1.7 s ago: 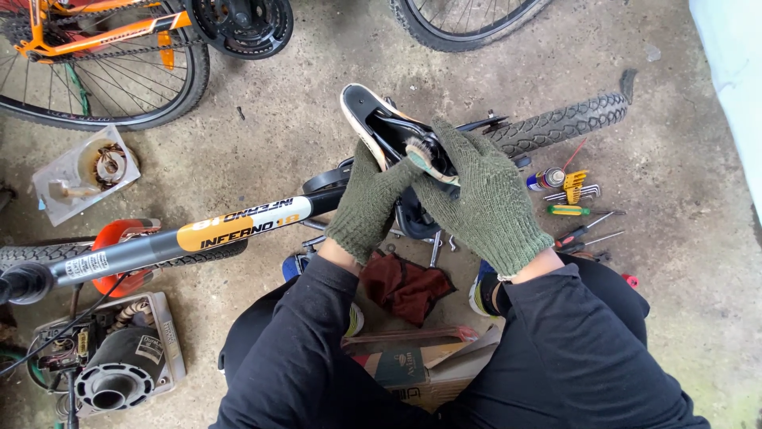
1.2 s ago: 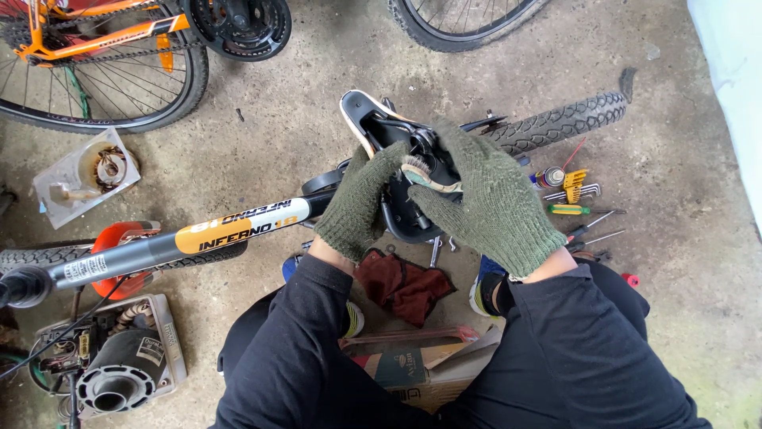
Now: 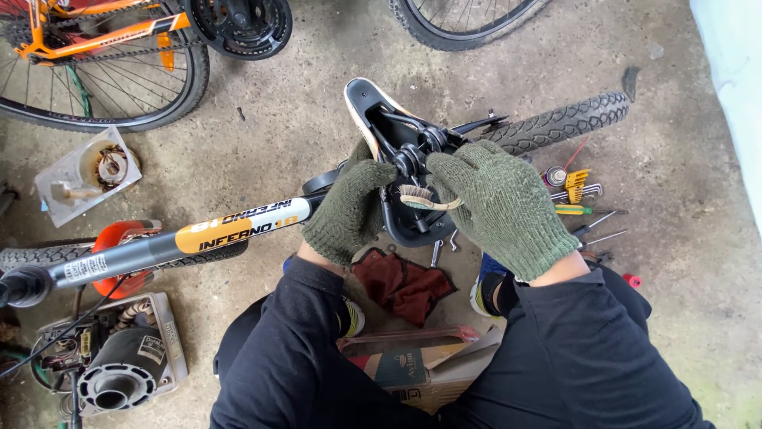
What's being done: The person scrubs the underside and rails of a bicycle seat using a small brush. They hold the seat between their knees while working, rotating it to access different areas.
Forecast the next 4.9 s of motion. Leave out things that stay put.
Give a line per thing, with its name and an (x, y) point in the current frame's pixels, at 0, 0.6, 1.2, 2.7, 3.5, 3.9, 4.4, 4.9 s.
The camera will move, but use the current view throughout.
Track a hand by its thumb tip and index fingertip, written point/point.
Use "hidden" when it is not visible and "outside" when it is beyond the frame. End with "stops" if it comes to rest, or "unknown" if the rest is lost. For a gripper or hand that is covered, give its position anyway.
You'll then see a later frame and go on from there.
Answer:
old toothbrush: (436, 205) (443, 214) (447, 212) (439, 205) (439, 205) (435, 209) (437, 215) (473, 169)
left hand: (383, 176)/(396, 130) (382, 176)/(396, 129) (388, 173)/(400, 127) (386, 173)/(393, 124) (393, 171)/(393, 122) (385, 166)/(393, 120) (381, 162)/(399, 126) (382, 144)/(393, 116)
right hand: (448, 198)/(434, 158) (442, 191)/(436, 165) (432, 197)/(435, 170) (440, 196)/(434, 165) (450, 206)/(435, 176) (435, 199)/(430, 170) (416, 204)/(427, 171) (448, 186)/(461, 137)

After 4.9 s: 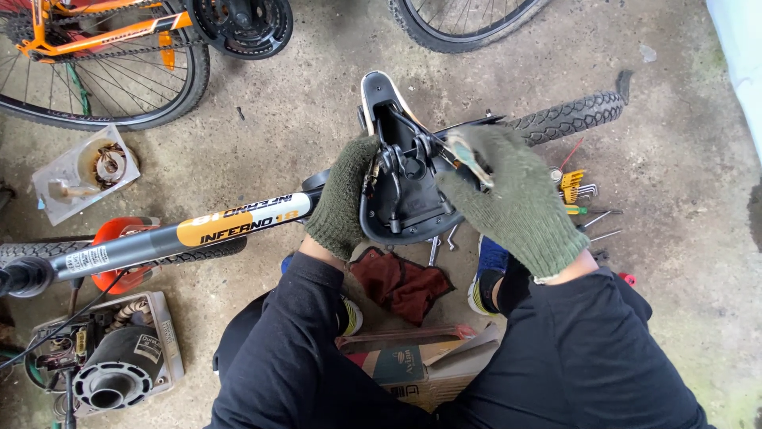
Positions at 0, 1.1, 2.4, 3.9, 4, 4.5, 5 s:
black bicycle seat with white trim: (405, 164) (424, 141) (436, 161) (452, 153) (450, 159) (441, 174) (439, 175)
old toothbrush: (475, 166) (486, 160) (527, 136) (519, 109) (509, 111) (461, 139) (454, 142)
left hand: (384, 140)/(395, 113) (406, 147)/(397, 116) (408, 153)/(410, 134) (434, 134)/(432, 122) (433, 135)/(431, 126) (427, 160)/(434, 155) (404, 177)/(415, 156)
right hand: (450, 183)/(463, 134) (452, 181)/(479, 114) (473, 156)/(471, 135) (471, 132)/(485, 121) (476, 133)/(484, 127) (457, 151)/(468, 145) (450, 139)/(468, 122)

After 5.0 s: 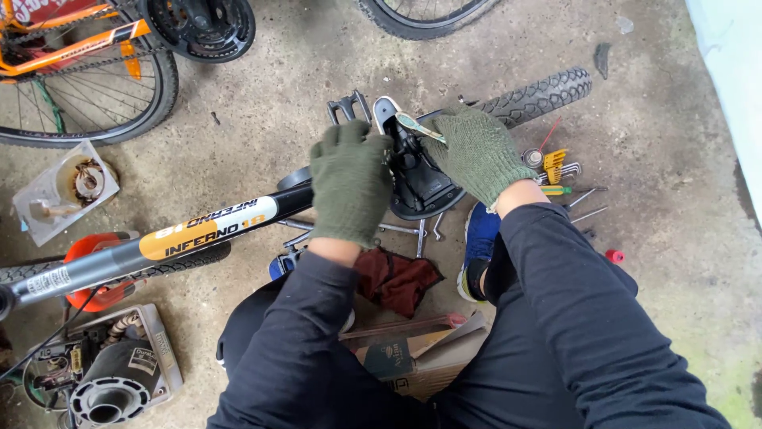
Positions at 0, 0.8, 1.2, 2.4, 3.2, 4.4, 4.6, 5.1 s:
old toothbrush: (425, 130) (424, 131) (427, 139) (418, 145) (422, 139) stops
left hand: (377, 168)/(386, 146) (385, 168)/(387, 159) (390, 162)/(381, 158) (398, 170)/(397, 150) (395, 160)/(389, 152) (384, 165)/(387, 161) (390, 167)/(390, 157) (386, 172)/(385, 166)
right hand: (419, 127)/(438, 109) (422, 145)/(429, 130) (435, 154)/(440, 145) (423, 159)/(439, 154) (406, 158)/(426, 148) (441, 154)/(442, 146) stops

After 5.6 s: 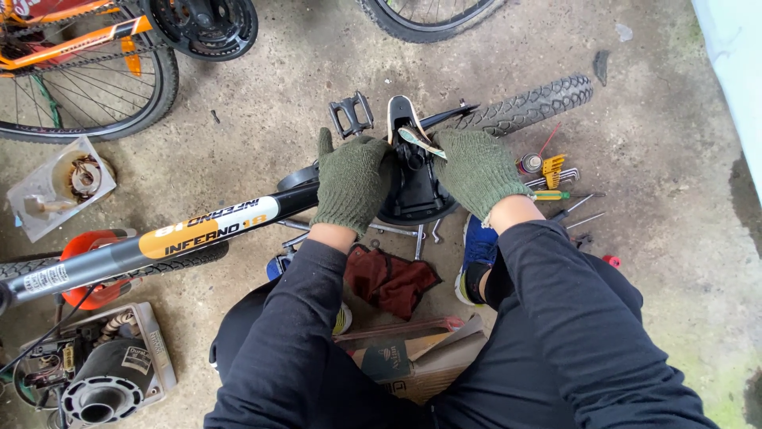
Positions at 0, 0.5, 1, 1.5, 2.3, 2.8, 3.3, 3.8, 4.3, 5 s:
old toothbrush: (425, 145) (430, 136) (429, 141) (430, 140) (430, 135) (433, 132) (427, 138) (435, 133) (437, 131) (432, 139)
left hand: (387, 160)/(385, 154) (393, 152)/(384, 137) (387, 141)/(376, 134) (395, 154)/(387, 142) (394, 159)/(385, 143) (394, 157)/(388, 143) (394, 158)/(388, 152) (390, 154)/(394, 136) (393, 155)/(398, 141) (394, 159)/(394, 146)
right hand: (446, 161)/(453, 152) (430, 154)/(436, 141) (442, 159)/(439, 142) (441, 157)/(441, 138) (442, 152)/(444, 140) (442, 149)/(440, 136) (443, 152)/(439, 138) (439, 152)/(446, 144) (441, 151)/(443, 138) (426, 150)/(435, 127)

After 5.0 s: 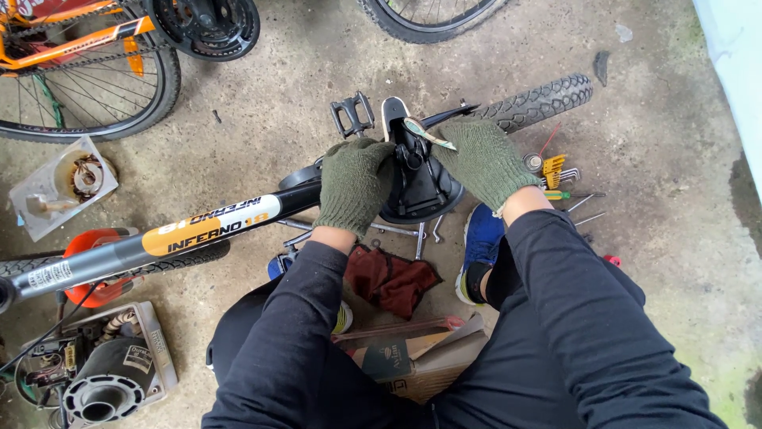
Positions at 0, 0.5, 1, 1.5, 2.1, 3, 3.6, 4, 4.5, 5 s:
old toothbrush: (433, 139) (431, 143) (430, 144) (433, 140) (432, 139) (410, 172) (410, 172) (409, 174) (409, 172) (412, 165)
right hand: (428, 151)/(437, 127) (433, 150)/(436, 133) (435, 152)/(436, 130) (435, 149)/(435, 127) (436, 142)/(434, 124) (419, 176)/(425, 164) (430, 174)/(432, 171) stops

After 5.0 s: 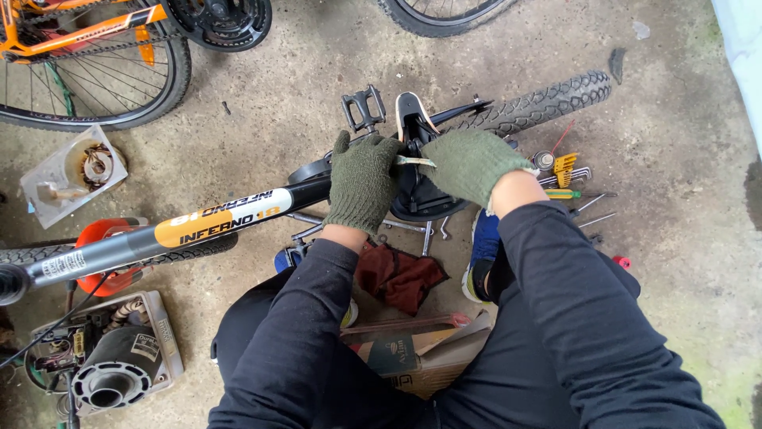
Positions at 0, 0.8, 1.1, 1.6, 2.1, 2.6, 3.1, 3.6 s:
old toothbrush: (419, 161) (424, 163) (421, 163) (434, 153) (474, 145) (463, 148) (465, 141) (458, 118)
left hand: (405, 159)/(400, 151) (403, 161)/(405, 151) (402, 159)/(403, 149) (403, 159)/(401, 148) (407, 162)/(405, 145) (413, 151)/(403, 140) (405, 158)/(406, 124) (402, 155)/(408, 132)
right hand: (438, 169)/(442, 169) (427, 183)/(436, 158) (424, 167)/(435, 141) (433, 170)/(439, 146) (465, 186)/(496, 160) (463, 173)/(476, 162) (453, 162)/(481, 146) (455, 144)/(466, 132)

